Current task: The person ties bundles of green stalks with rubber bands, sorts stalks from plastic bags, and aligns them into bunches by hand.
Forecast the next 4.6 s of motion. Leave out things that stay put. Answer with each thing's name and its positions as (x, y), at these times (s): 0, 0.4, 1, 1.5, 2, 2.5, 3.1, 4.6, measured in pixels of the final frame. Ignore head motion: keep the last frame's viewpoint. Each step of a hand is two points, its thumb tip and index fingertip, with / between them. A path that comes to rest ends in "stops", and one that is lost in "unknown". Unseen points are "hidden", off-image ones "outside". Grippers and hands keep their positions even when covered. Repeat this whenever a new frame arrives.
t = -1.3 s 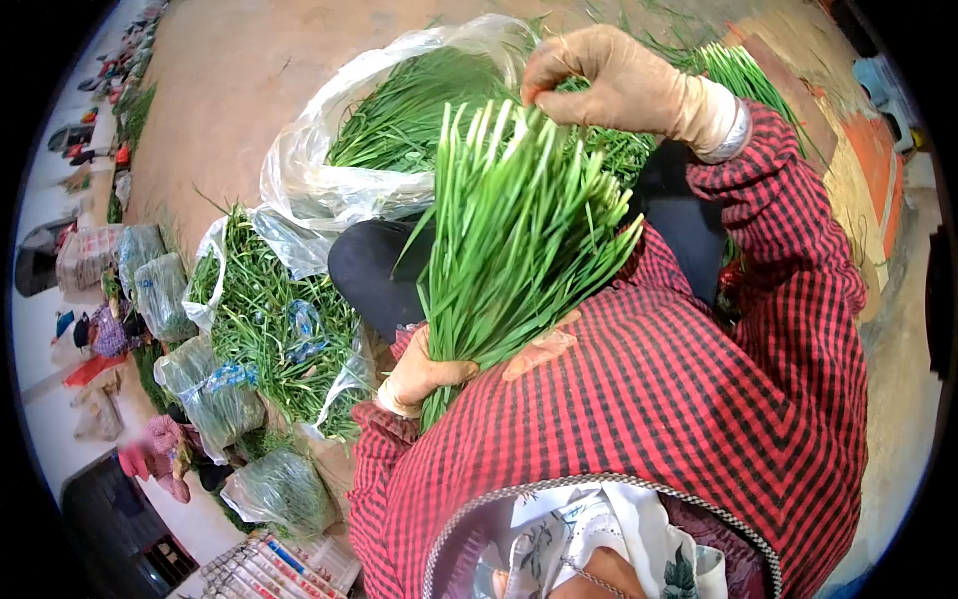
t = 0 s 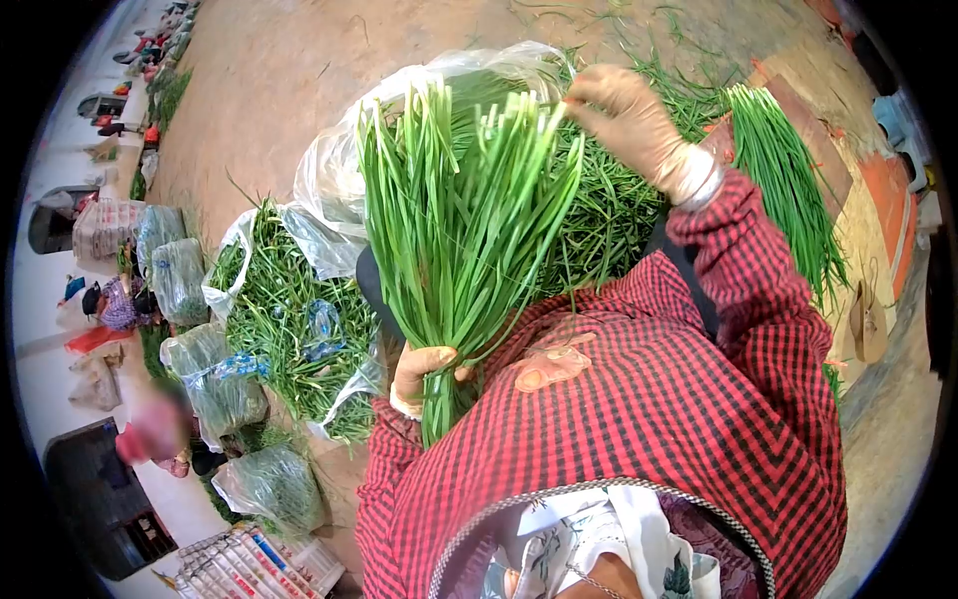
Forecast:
bunch of green stalks: (457, 232) (464, 230) (481, 232) (486, 235) (469, 234) (460, 131) (647, 85) (545, 232)
left hand: (449, 355)/(460, 316) (456, 359)/(461, 316) (458, 374)/(459, 315) (462, 371)/(468, 320) (450, 371)/(453, 326) (472, 252)/(423, 192) (498, 194)/(509, 167) (461, 198)/(476, 144)
right hand: (574, 111)/(573, 104) (567, 135)/(550, 114) (592, 121)/(572, 103) (590, 128)/(581, 120) (601, 83)/(600, 83) (513, 189)/(489, 151) (666, 124)/(642, 120) (512, 175)/(516, 155)

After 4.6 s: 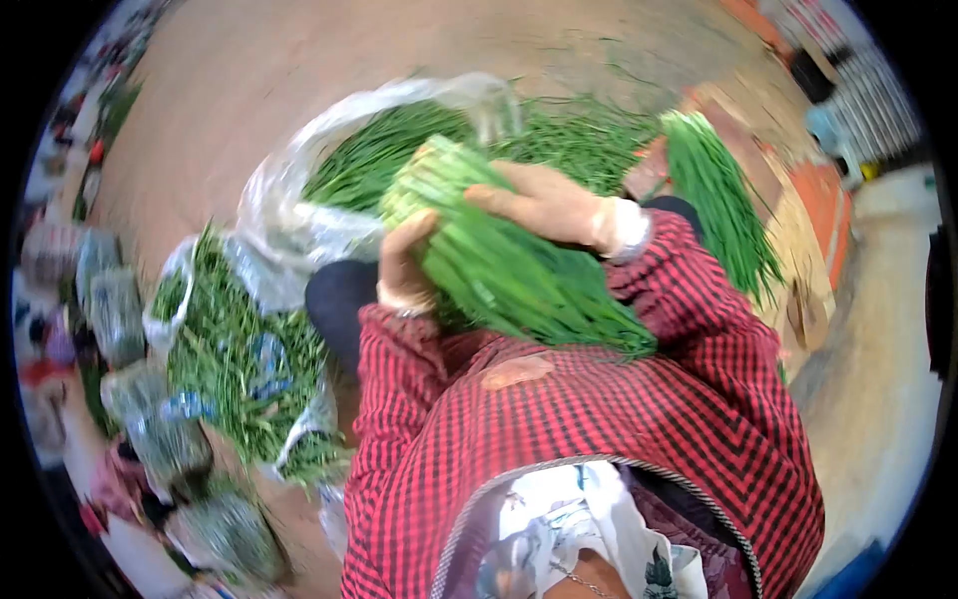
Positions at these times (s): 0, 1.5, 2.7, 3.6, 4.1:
bunch of green stalks: (501, 255) (590, 224) (635, 200) (868, 237) (686, 180)
small bunch of green stalks: hidden hidden (584, 198) (415, 232) (412, 253)
left hand: (424, 221)/(433, 170) (585, 124)/(577, 107) (595, 114)/(591, 105) (366, 128)/(364, 125) (372, 173)/(357, 177)
right hand: (472, 200)/(470, 182) (581, 167)/(577, 111) (630, 134)/(630, 111) (881, 157)/(878, 137) (678, 130)/(704, 115)

